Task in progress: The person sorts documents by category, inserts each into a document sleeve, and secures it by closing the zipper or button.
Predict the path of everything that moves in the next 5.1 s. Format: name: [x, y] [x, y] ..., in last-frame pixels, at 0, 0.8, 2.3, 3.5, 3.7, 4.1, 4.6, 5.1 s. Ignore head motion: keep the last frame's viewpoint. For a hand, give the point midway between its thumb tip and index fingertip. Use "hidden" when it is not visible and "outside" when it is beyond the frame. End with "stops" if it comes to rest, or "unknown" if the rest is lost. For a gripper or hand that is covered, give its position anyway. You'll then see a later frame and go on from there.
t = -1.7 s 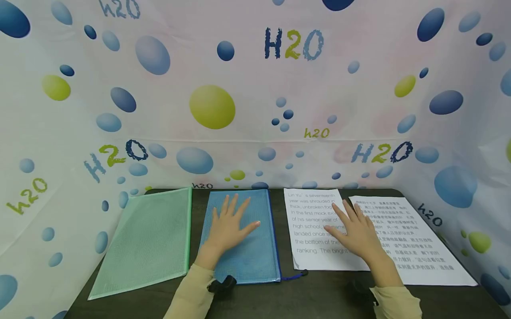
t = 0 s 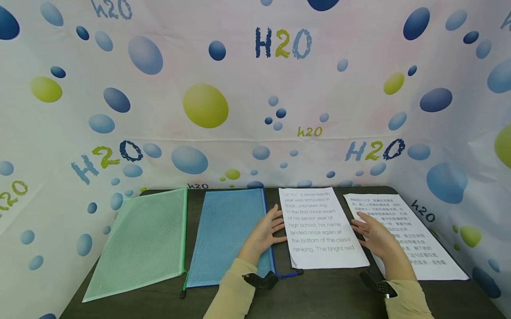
white sheets with English text: [318, 225] [320, 226] [328, 212] [325, 213] [325, 213] [323, 216] [319, 221] [317, 224]
left hand: [280, 209] [287, 216] [267, 233] [266, 246] [266, 246] [264, 243] stops
right hand: [359, 213] [352, 229] [360, 221] [357, 220] [357, 221] [357, 221] [353, 223] [349, 222]

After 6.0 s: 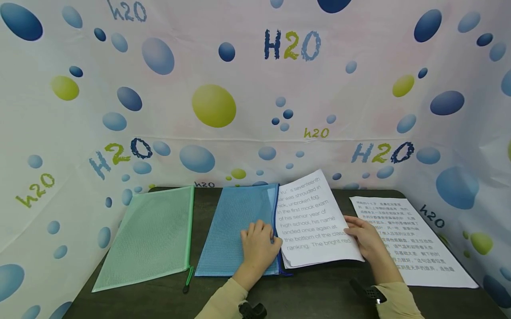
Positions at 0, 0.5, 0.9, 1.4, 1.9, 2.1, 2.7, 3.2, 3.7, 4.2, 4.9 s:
white sheets with English text: [314, 222] [311, 220] [307, 219] [306, 217] [304, 216] [302, 216] [291, 219] [284, 220] [278, 219] [264, 213] [255, 213]
right hand: [343, 224] [340, 223] [337, 220] [340, 217] [338, 215] [335, 215] [320, 221] [312, 225] [301, 226] [292, 226] [287, 221]

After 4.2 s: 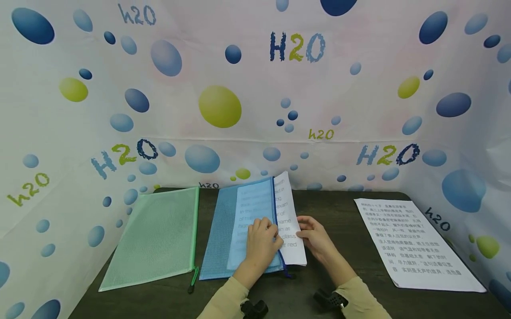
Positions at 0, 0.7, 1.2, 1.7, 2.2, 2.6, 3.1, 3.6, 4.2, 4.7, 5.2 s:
white sheets with English text: [268, 214] [259, 214] [252, 218] [248, 220] [245, 220] stops
right hand: [296, 227] [291, 222] [285, 224] [281, 225] [279, 226] [280, 227] [279, 225] [276, 225] [283, 225] [290, 234] [289, 248]

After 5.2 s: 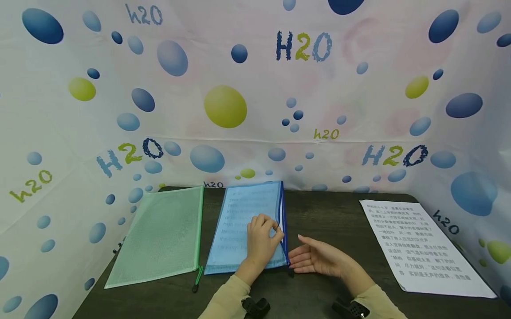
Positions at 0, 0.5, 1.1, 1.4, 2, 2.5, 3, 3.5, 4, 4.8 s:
left hand: [278, 231] [279, 232] [285, 230] [278, 234] [274, 266] [280, 267] stops
right hand: [294, 248] [292, 257] [291, 267] [291, 267] [293, 266] [293, 263] [293, 263] [293, 261] [292, 253] [289, 242]

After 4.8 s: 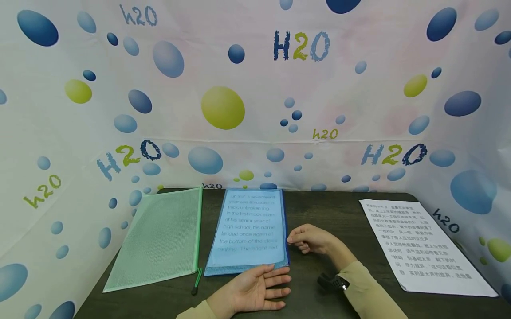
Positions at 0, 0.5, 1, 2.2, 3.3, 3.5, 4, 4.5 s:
right hand: [289, 243] [288, 240] [287, 233] [286, 213] [288, 201] [289, 199] [290, 194] [291, 188]

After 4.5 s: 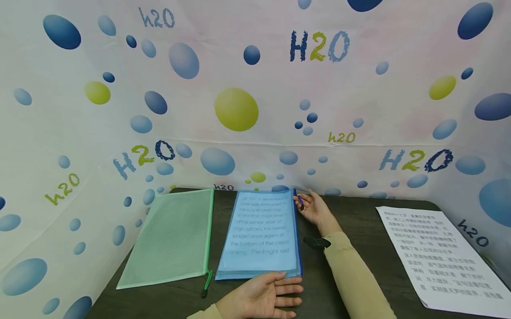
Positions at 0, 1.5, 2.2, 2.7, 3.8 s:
left hand: [294, 278] [294, 286] [288, 285] [286, 290] [252, 244]
right hand: [304, 192] [302, 183] [305, 186] [311, 189] [364, 204]

